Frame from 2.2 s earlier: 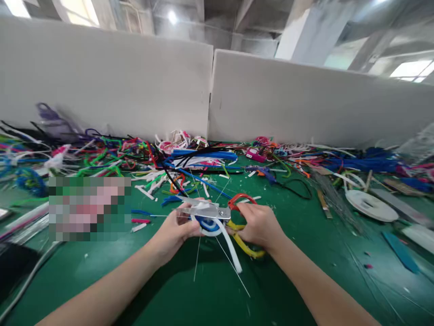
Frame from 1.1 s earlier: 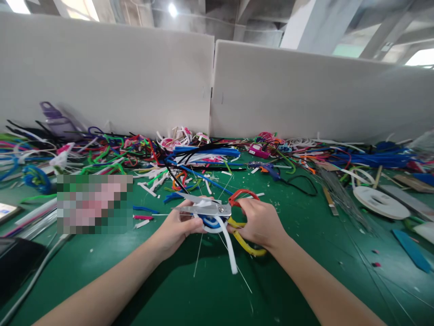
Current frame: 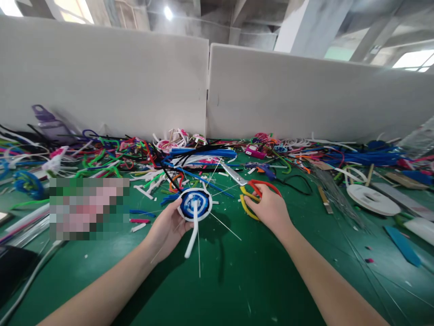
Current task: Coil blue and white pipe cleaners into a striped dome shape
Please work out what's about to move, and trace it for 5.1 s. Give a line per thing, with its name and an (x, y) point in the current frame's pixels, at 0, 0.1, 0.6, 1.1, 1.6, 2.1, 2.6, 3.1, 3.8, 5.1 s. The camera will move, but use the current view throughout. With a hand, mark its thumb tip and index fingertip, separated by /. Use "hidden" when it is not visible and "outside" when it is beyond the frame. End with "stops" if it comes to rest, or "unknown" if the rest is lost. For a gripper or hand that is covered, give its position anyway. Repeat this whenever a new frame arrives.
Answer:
blue and white pipe cleaner dome with wire spokes: (195, 205) (194, 204) (208, 218) (206, 221) (206, 219) (207, 216) (206, 220) (208, 216) (198, 221) (186, 215)
scissors with red and yellow handles: (246, 189) (245, 193) (243, 198) stops
left hand: (183, 199)/(191, 200) (180, 198)/(190, 199) (200, 206)/(206, 212) (202, 211)/(208, 219) (201, 210)/(204, 222) (199, 207)/(206, 215) (198, 209)/(206, 215) (192, 203)/(204, 210) (194, 207)/(204, 225) (177, 194)/(197, 213)
right hand: (246, 195)/(252, 188) (248, 193)/(252, 186) (220, 216)/(217, 218) (217, 222)/(216, 225) (213, 222)/(215, 229) (221, 207)/(214, 212) (216, 216)/(213, 219) (220, 209)/(218, 213) (219, 222)/(215, 215) (200, 154)/(191, 153)

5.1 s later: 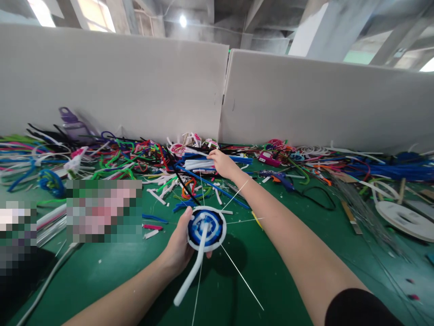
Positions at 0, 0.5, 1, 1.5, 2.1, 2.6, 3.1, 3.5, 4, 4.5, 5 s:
blue and white pipe cleaner dome with wire spokes: (205, 229) (207, 223) (208, 226) (214, 233) (213, 234) (211, 229) (211, 233) (210, 231) (209, 228) (205, 228) (211, 234)
white pipe cleaner: (201, 153) (225, 125) (271, 133) (261, 165) (246, 163) (236, 162) (254, 171) (259, 176) (271, 177) (256, 189) (234, 206)
left hand: (197, 205)/(217, 227) (209, 216)/(215, 231) (211, 226)/(212, 235) (217, 232)/(223, 240) (214, 234)/(221, 237) (215, 226)/(228, 218) (203, 216)/(224, 213) (197, 207)/(226, 213) (197, 206)/(223, 222) (193, 207)/(219, 217) (199, 211)/(228, 232)
right hand: (215, 160)/(206, 159) (224, 134)/(220, 119) (265, 119)/(267, 115) (263, 166)/(261, 170) unknown

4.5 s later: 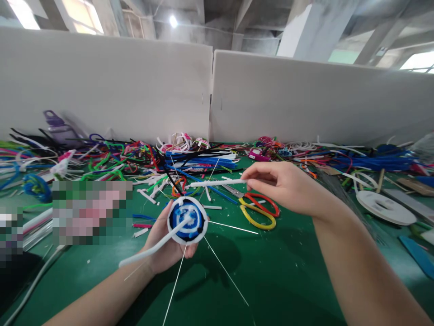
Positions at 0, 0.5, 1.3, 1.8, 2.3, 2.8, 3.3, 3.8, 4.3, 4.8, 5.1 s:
blue and white pipe cleaner dome with wire spokes: (188, 221) (194, 226) (196, 225) (199, 230) (204, 239) (208, 247) (214, 227) (215, 230) (211, 236) (206, 238) (203, 234)
white pipe cleaner: (234, 182) (213, 199) (202, 203) (202, 205) (202, 212) (204, 219) (210, 206) (211, 208) (209, 213) (205, 213) (214, 208)
left hand: (176, 202)/(202, 210) (183, 206)/(209, 224) (184, 206)/(207, 216) (190, 205)/(204, 216) (185, 212)/(189, 200) (190, 219)/(190, 223) (201, 215)/(203, 210) (203, 223)/(218, 240) (203, 231)/(217, 250) (201, 241)/(219, 244) (200, 239)/(218, 231)
right hand: (247, 183)/(243, 184) (227, 199)/(221, 201) (206, 205)/(218, 221) (204, 217)/(215, 229) (204, 227)/(208, 232) (208, 232)/(214, 236) (213, 212)/(219, 222) (215, 216)/(222, 225) (211, 222)/(223, 229) (205, 222)/(203, 227) (222, 204)/(224, 213)

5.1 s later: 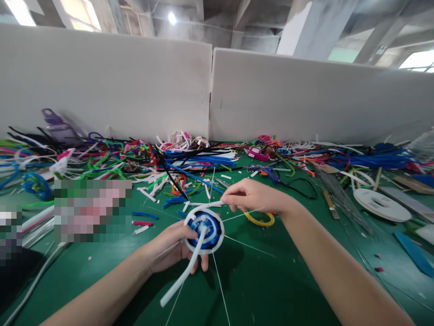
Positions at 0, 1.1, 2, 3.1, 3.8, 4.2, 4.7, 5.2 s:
blue and white pipe cleaner dome with wire spokes: (203, 231) (195, 214) (186, 208) (195, 222) (194, 214) (201, 223) (202, 223) (197, 217)
white pipe cleaner: (214, 205) (215, 198) (219, 216) (221, 237) (212, 198) (221, 199) (224, 193) (217, 193)
left hand: (200, 236)/(217, 228) (192, 218)/(197, 228) (185, 215)/(196, 209) (190, 238)/(213, 224) (194, 225)/(204, 223) (199, 233)/(207, 230) (200, 232)/(205, 232) (197, 224)/(200, 223)
right hand: (222, 201)/(224, 210) (229, 205)/(221, 204) (210, 216)/(208, 210) (211, 206)/(206, 204) (211, 205)/(207, 201) (232, 204)/(237, 205) (236, 191)/(241, 187) (229, 195)/(233, 198)

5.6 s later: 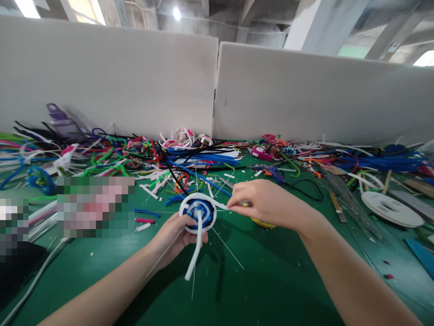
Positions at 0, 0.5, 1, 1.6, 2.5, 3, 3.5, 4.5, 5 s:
blue and white pipe cleaner dome with wire spokes: (198, 214) (200, 218) (187, 204) (183, 203) (185, 203) (177, 198) (176, 202) (192, 192) (196, 201)
white pipe cleaner: (219, 205) (222, 215) (211, 202) (215, 221) (204, 202) (195, 201) (195, 222) (209, 198) (214, 199)
left hand: (198, 221)/(202, 220) (197, 226)/(204, 234) (189, 212)/(194, 215) (186, 205)/(196, 205) (196, 206)/(193, 222) (186, 201)/(197, 198) unknown
right hand: (233, 208)/(230, 213) (234, 218)/(229, 223) (213, 204)/(211, 205) (205, 211)/(202, 205) (210, 206)/(207, 200) (203, 210)/(196, 199) (192, 224)/(189, 205) (207, 199)/(206, 186) (213, 201)/(208, 190)

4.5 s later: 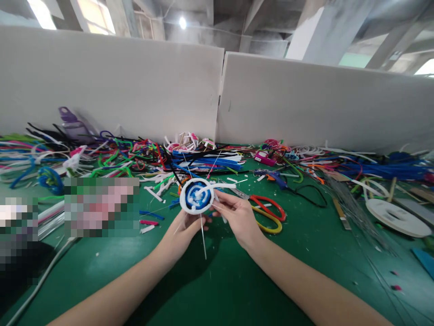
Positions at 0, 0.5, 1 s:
blue and white pipe cleaner dome with wire spokes: (197, 196) (201, 204) (196, 218)
white pipe cleaner: (213, 201) (218, 202) (214, 213)
left hand: (209, 216)/(209, 207) (187, 199)/(197, 198) (190, 204)/(199, 190)
right hand: (211, 202)/(210, 190) (217, 204)/(212, 194) (213, 214)/(206, 201)

